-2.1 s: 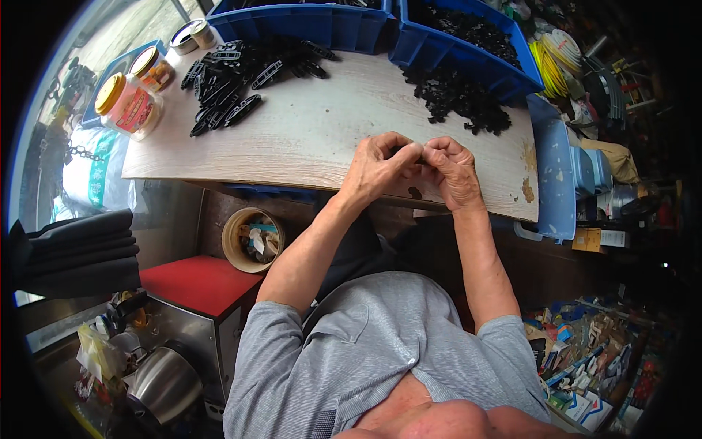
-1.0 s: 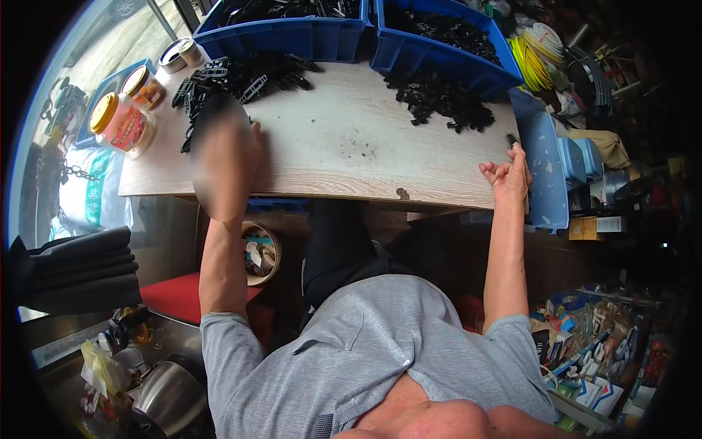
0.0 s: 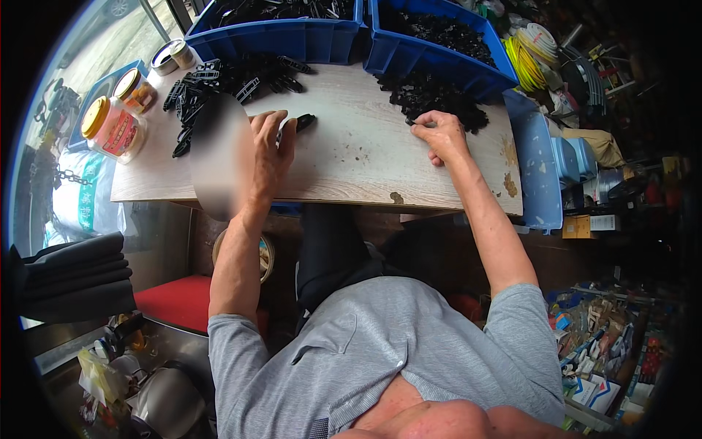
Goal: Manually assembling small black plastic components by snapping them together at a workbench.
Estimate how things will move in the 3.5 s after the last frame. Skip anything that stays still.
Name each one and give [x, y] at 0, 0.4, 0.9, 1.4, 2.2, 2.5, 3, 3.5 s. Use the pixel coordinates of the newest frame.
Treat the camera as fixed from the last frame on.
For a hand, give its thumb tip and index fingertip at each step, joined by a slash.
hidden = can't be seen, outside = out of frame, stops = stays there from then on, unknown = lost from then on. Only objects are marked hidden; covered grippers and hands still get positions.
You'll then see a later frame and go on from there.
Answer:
black oblong plastic housing: [299, 124] [295, 128] [295, 128] [300, 125] [372, 163] [372, 162] [381, 160] [387, 166]
small black clip with spring: [415, 124] [407, 147] [388, 152] [392, 150] hidden hidden hidden hidden
left hand: [291, 121]/[287, 113] [394, 140]/[384, 135] [380, 145]/[386, 148] [308, 132]/[293, 122] [377, 170]/[375, 158] [387, 167]/[384, 158] [376, 156]/[378, 160] [314, 144]/[305, 133]
right hand: [415, 128]/[419, 124] [402, 149]/[407, 148] [392, 160]/[394, 152] [399, 153]/[401, 151] [401, 155]/[397, 151] [395, 159]/[393, 153] [396, 153]/[395, 160] [407, 156]/[414, 176]

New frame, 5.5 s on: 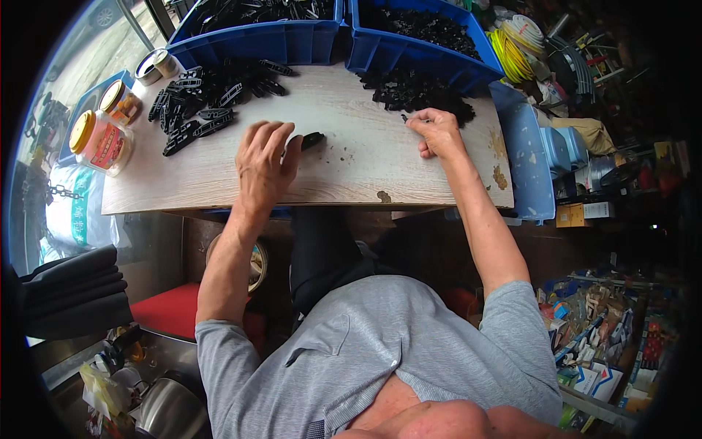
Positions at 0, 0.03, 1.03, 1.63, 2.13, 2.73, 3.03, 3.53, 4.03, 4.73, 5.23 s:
black oblong plastic housing: [310, 140] [304, 143] [304, 143] [321, 149] [365, 165] [379, 162] [376, 163] [408, 148] hidden hidden hidden
black oblong plastic housing: hidden hidden hidden hidden hidden hidden hidden hidden [268, 127] [322, 124] [312, 126]
small black clip with spring: [405, 117] [405, 118] [385, 151] [382, 149] hidden hidden hidden hidden hidden hidden hidden
left hand: [302, 140]/[297, 127] [303, 144]/[299, 132] [342, 148]/[328, 140] [311, 160]/[311, 142] [378, 172]/[375, 162] [372, 156]/[372, 162] [364, 157]/[365, 162] [213, 138]/[206, 125] [240, 155]/[236, 128] [310, 141]/[318, 120] [310, 134]/[307, 113]
right hand: [408, 121]/[410, 123] [408, 121]/[411, 124] [393, 153]/[392, 151] [392, 151]/[392, 150] [387, 159]/[384, 152] [387, 158]/[386, 155] [382, 156]/[386, 169] [429, 144]/[427, 169] [483, 138]/[479, 145] [436, 122]/[440, 126] [441, 124]/[442, 125]

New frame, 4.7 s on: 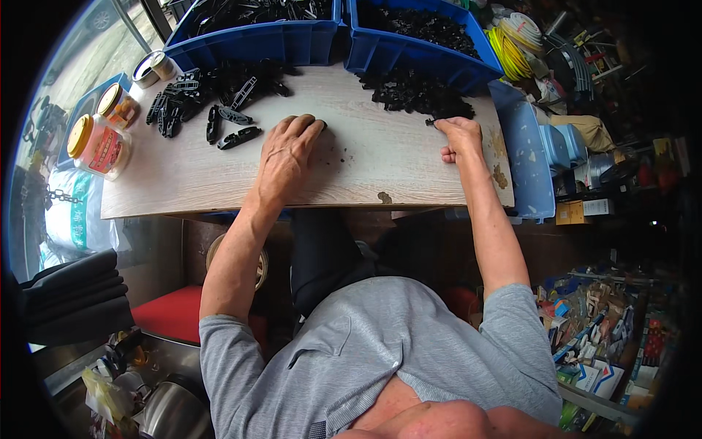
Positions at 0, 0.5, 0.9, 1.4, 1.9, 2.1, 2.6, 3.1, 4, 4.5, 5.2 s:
black oblong plastic housing: [321, 125] [312, 127] [309, 131] [299, 139] [299, 139] [299, 139] [299, 139] [299, 139] [331, 140] [325, 133] [393, 157]
small black clip with spring: hidden hidden [437, 121] [440, 136] [436, 146] [426, 151] [424, 150] [423, 147] [424, 151] [424, 151] hidden
left hand: [310, 142]/[318, 121] [310, 135]/[306, 114] [305, 134]/[301, 117] [402, 170]/[399, 168] [406, 161]/[404, 159] [421, 155]/[416, 141] [415, 144]/[411, 139] [415, 153]/[411, 141] [319, 148]/[318, 132] [336, 151]/[335, 135] [388, 166]/[385, 154]
right hand: [435, 121]/[440, 125] [441, 123]/[442, 125] [440, 123]/[441, 126] [445, 135]/[447, 140] [443, 143]/[444, 149] [432, 148]/[433, 153] [429, 147]/[430, 154] [428, 152]/[428, 144] [435, 150]/[432, 148] [435, 150]/[432, 149] [423, 153]/[421, 148]

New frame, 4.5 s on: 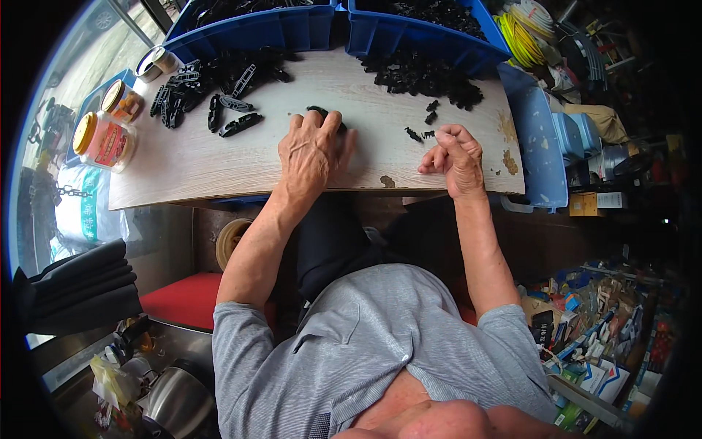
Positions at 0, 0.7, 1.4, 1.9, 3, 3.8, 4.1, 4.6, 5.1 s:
black oblong plastic housing: [326, 117] [396, 140] [409, 145] [407, 152] hidden hidden hidden hidden hidden
black oblong plastic housing: [240, 124] [240, 124] [240, 124] [240, 124] [240, 124] [251, 129] [306, 131] [394, 149] [399, 151]
small black clip with spring: [414, 135] [414, 135] [414, 135] [414, 135] [429, 147] [418, 156] [416, 150] [420, 144] hidden
left hand: [338, 135]/[336, 118] [391, 149]/[388, 137] [404, 140]/[403, 143] [398, 147]/[399, 148] [423, 150]/[420, 146] [267, 133]/[254, 124] [295, 147]/[292, 133] [387, 160]/[385, 149] [409, 154]/[407, 148]
right hand: [440, 133]/[438, 132] [427, 136]/[425, 131] [417, 139]/[416, 135] [412, 142]/[417, 156] [430, 150]/[427, 146] [427, 149]/[426, 150] [426, 144]/[425, 145] [426, 143]/[421, 140] [420, 146]/[420, 144]

